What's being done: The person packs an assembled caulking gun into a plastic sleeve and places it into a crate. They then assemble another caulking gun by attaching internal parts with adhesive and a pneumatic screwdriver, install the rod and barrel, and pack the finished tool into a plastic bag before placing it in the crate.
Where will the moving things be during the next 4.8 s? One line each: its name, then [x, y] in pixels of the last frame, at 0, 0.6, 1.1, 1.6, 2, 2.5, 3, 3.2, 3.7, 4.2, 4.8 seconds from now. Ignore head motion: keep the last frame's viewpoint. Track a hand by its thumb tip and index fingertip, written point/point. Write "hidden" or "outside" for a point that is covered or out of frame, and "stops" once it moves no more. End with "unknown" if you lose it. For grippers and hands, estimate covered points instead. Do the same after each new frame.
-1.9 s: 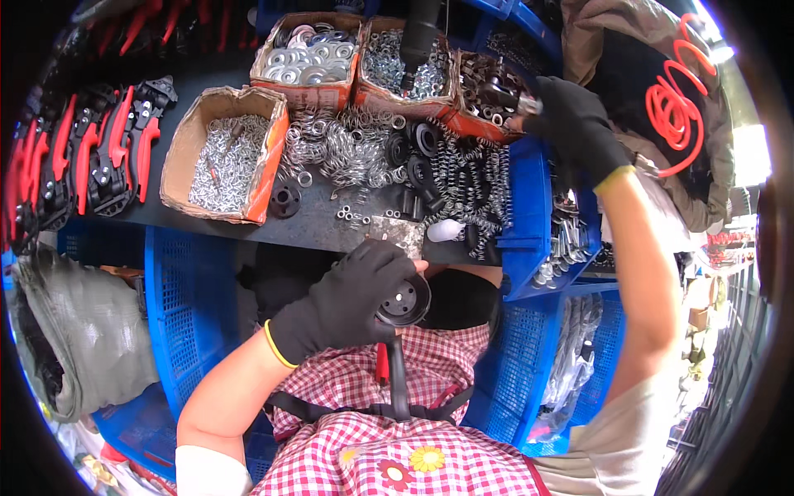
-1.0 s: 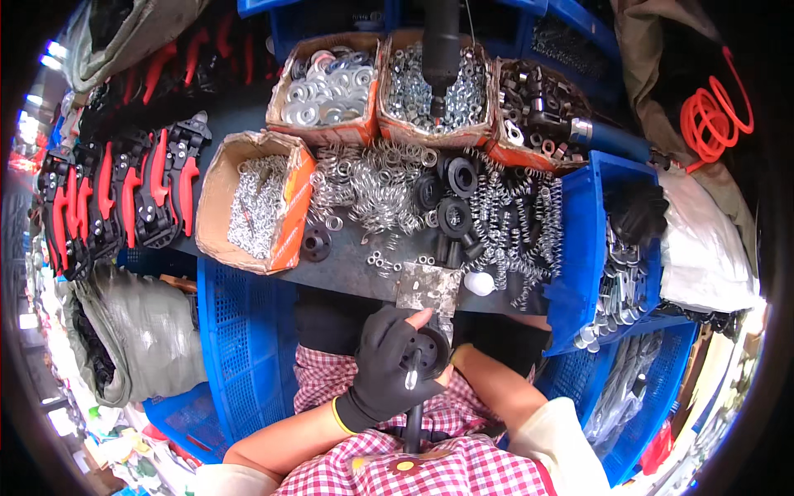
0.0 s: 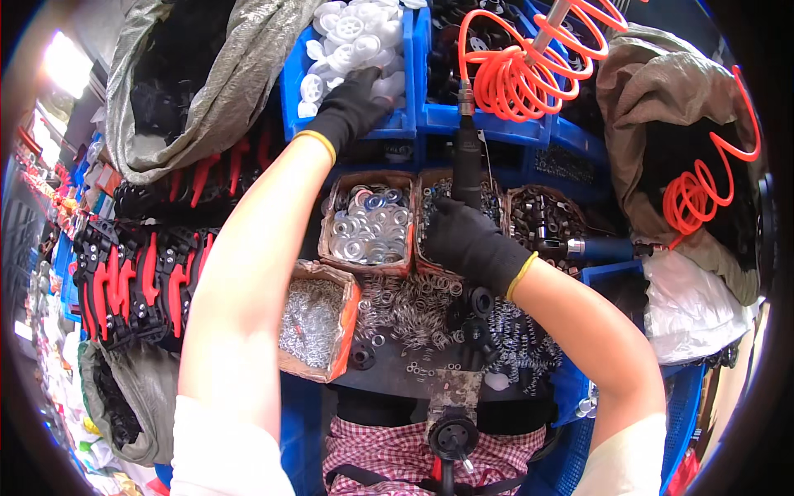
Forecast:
white plastic plunger disc: [382, 89] [368, 179] [354, 287] [443, 418] [443, 421] [439, 415] [414, 446] [415, 470] [426, 455] [435, 448] [478, 450]
large metal washer: hidden [361, 220] [386, 271] [449, 401] [448, 401] [447, 396] [417, 453] [446, 466] [462, 463] [463, 452] [461, 456]
small hex nut: [434, 208] hidden hidden [456, 464] [453, 462] [460, 467] [449, 458] hidden hidden hidden hidden
small hex nut: hidden hidden hidden hidden hidden hidden hidden hidden hidden [493, 215] [535, 420]
left hand: [386, 95]/[373, 69] [357, 227]/[355, 213] [375, 290]/[379, 284] [451, 400]/[461, 393] [448, 403]/[460, 399] [440, 404]/[453, 396] [422, 451]/[425, 447] [448, 468]/[444, 459] [464, 468]/[444, 460] [464, 448]/[457, 431] [489, 495]/[482, 463]
right hand: [448, 249]/[449, 247] [478, 478]/[473, 473] outside/[474, 447] outside/[477, 482] outside/[459, 457] outside/[445, 469] [458, 474]/[460, 452] [448, 469]/[452, 444] [493, 227]/[487, 217] [494, 219]/[499, 212] [535, 430]/[537, 420]

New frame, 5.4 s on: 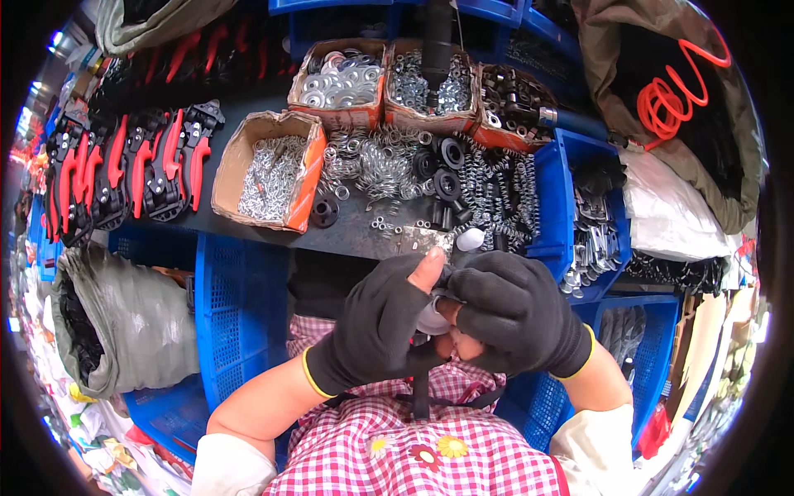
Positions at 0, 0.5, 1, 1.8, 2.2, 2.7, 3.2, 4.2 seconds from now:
black and red caulking gun body with rod: [422, 357] [422, 357] [422, 357] [396, 373] [75, 340] [125, 206] [472, 73] [348, 210]
white plastic plunger disc: [431, 317] [435, 306] [412, 311] [393, 315] hidden hidden hidden hidden
large metal washer: [437, 315] [438, 304] [412, 308] [393, 311] hidden hidden hidden hidden
black plastic housing cover: hidden hidden hidden hidden hidden hidden outside [319, 270]
left hand: [453, 341]/[424, 248] [387, 275]/[389, 264] [411, 288]/[413, 278] [411, 348]/[422, 328] [178, 322]/[139, 266] [243, 224]/[210, 197] outside [322, 274]/[365, 217]
right hand: [458, 338]/[450, 307] [450, 355]/[462, 314] [425, 336]/[432, 313] [453, 333]/[459, 310] [439, 427]/[436, 430] [402, 359]/[406, 386] [446, 187]/[435, 97] [355, 243]/[368, 175]

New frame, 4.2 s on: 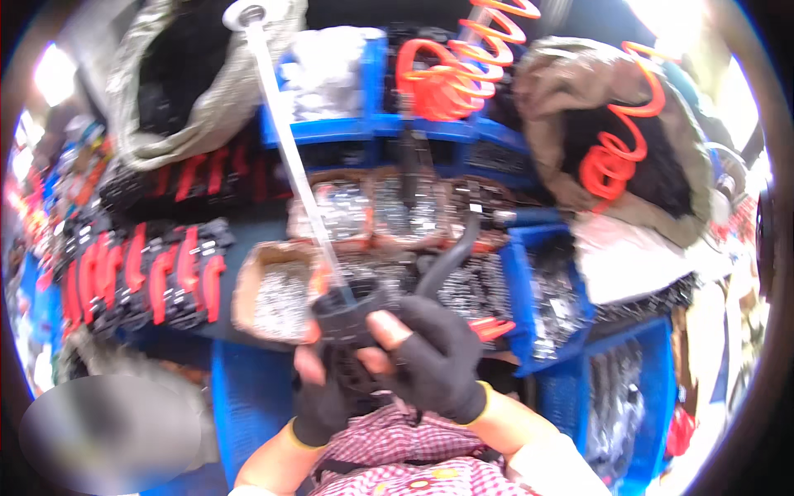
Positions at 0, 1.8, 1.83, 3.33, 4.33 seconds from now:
black and red caulking gun body with rod: [366, 341] [391, 382] stops
white plastic plunger disc: [254, 12] [295, 202] [296, 202] hidden hidden
black plastic housing cover: [345, 376] [399, 392] stops
black pneumatic screwdriver: [411, 161] [411, 161] [411, 161] [465, 359] [456, 432]
small silver screw: hidden hidden hidden [301, 301] [366, 392]
left hand: [351, 379]/[370, 335] [410, 403]/[380, 375] [411, 402]/[379, 376] [298, 305]/[293, 306] [346, 388]/[366, 384]
right hand: [368, 356]/[374, 318] [435, 395]/[437, 381] [435, 396]/[439, 384] [455, 396]/[466, 293] [443, 462]/[487, 396]

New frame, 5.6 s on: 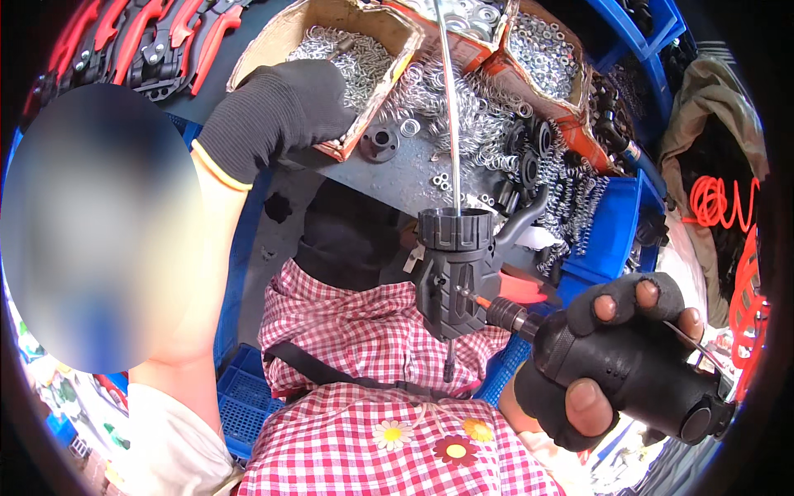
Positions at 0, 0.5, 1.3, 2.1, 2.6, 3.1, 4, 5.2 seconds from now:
black and red caulking gun body with rod: [457, 270] [457, 270] [457, 270] [457, 270] [457, 270] [457, 270] [441, 280] [244, 435]
black pneumatic screwdriver: [620, 370] [647, 374] [660, 330] [651, 385] [633, 446] [613, 465] [730, 183] hidden
small silver screw: hidden [443, 209] [513, 257] hidden hidden hidden hidden hidden
small silver screw: hidden hidden hidden [436, 206] [480, 335] hidden hidden hidden
left hand: [339, 111]/[322, 110] [426, 214]/[440, 199] [383, 100]/[377, 71] [445, 223]/[449, 232] [463, 340]/[505, 303] [466, 360]/[501, 332] [443, 326]/[430, 270] [262, 413]/[262, 409]
right hand: [562, 405]/[703, 318] [620, 414]/[706, 320] [639, 333]/[700, 265] [609, 434]/[716, 337] [608, 466]/[713, 361] [583, 471]/[698, 388] [665, 126]/[686, 90] [281, 479]/[226, 397]

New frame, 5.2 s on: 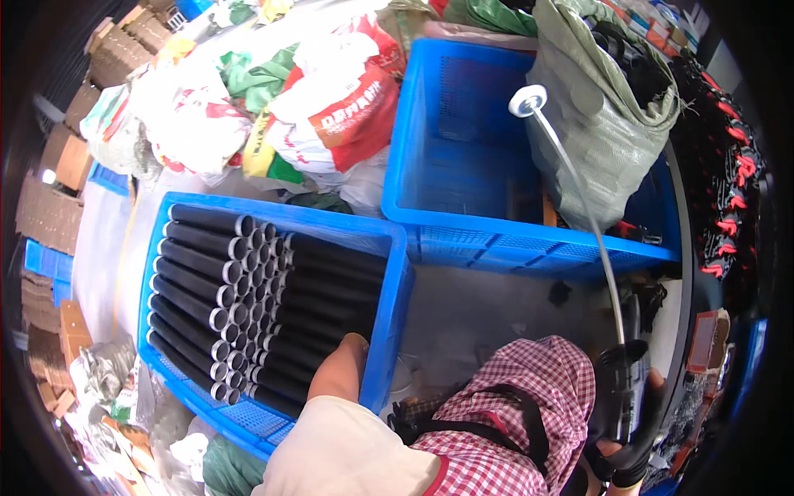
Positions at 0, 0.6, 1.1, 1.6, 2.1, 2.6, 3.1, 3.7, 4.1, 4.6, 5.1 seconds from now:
black and red caulking gun body with rod: [620, 391] [550, 441] [661, 458] hidden hidden hidden hidden hidden hidden hidden hidden
white plastic plunger disc: [527, 100] [383, 234] hidden hidden hidden hidden hidden hidden hidden hidden hidden
black cylindrical barrel: hidden [301, 238] hidden hidden hidden hidden hidden hidden outside [629, 490] [637, 484]
left hand: [332, 298]/[331, 295] [330, 218]/[346, 214] unknown
right hand: [604, 444]/[649, 366] [538, 472]/[557, 436] [638, 470]/[675, 470] unknown

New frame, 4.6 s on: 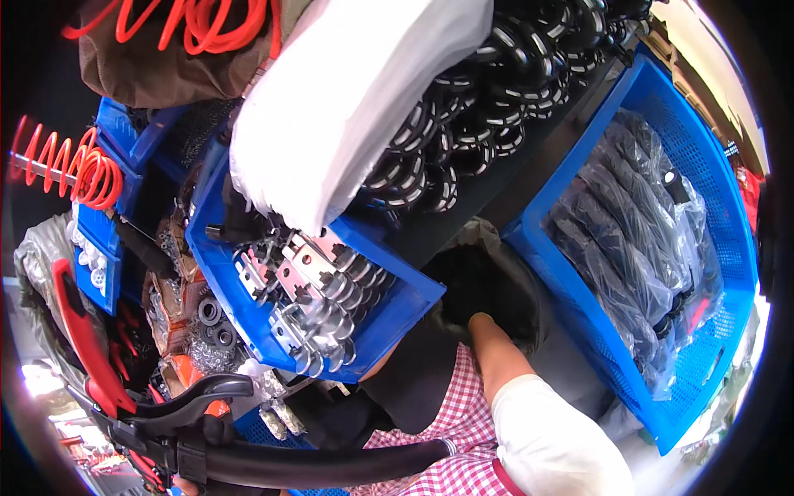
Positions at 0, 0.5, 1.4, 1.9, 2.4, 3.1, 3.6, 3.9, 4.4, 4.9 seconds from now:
black and red caulking gun body with rod: [161, 440] [120, 430] [93, 381] [87, 422] [96, 428] outside outside outside [559, 427] [708, 271]
black plastic housing cover: hidden hidden hidden hidden hidden outside outside outside [566, 426] [713, 259]
black cylindrical barrel: [323, 465] [308, 468] [269, 395] [255, 410] [255, 415] outside outside outside outside [588, 457]
left hand: [183, 451]/[175, 379] [148, 474]/[133, 412] [88, 392]/[105, 362] [87, 433]/[87, 399] [95, 437]/[99, 411] outside outside outside outside/[210, 434] [267, 170]/[253, 158]
right hand: [434, 296]/[440, 295] [458, 305]/[462, 303] outside outside outside [378, 473]/[373, 458] outside outside outside/[383, 478] [607, 434]/[653, 319]

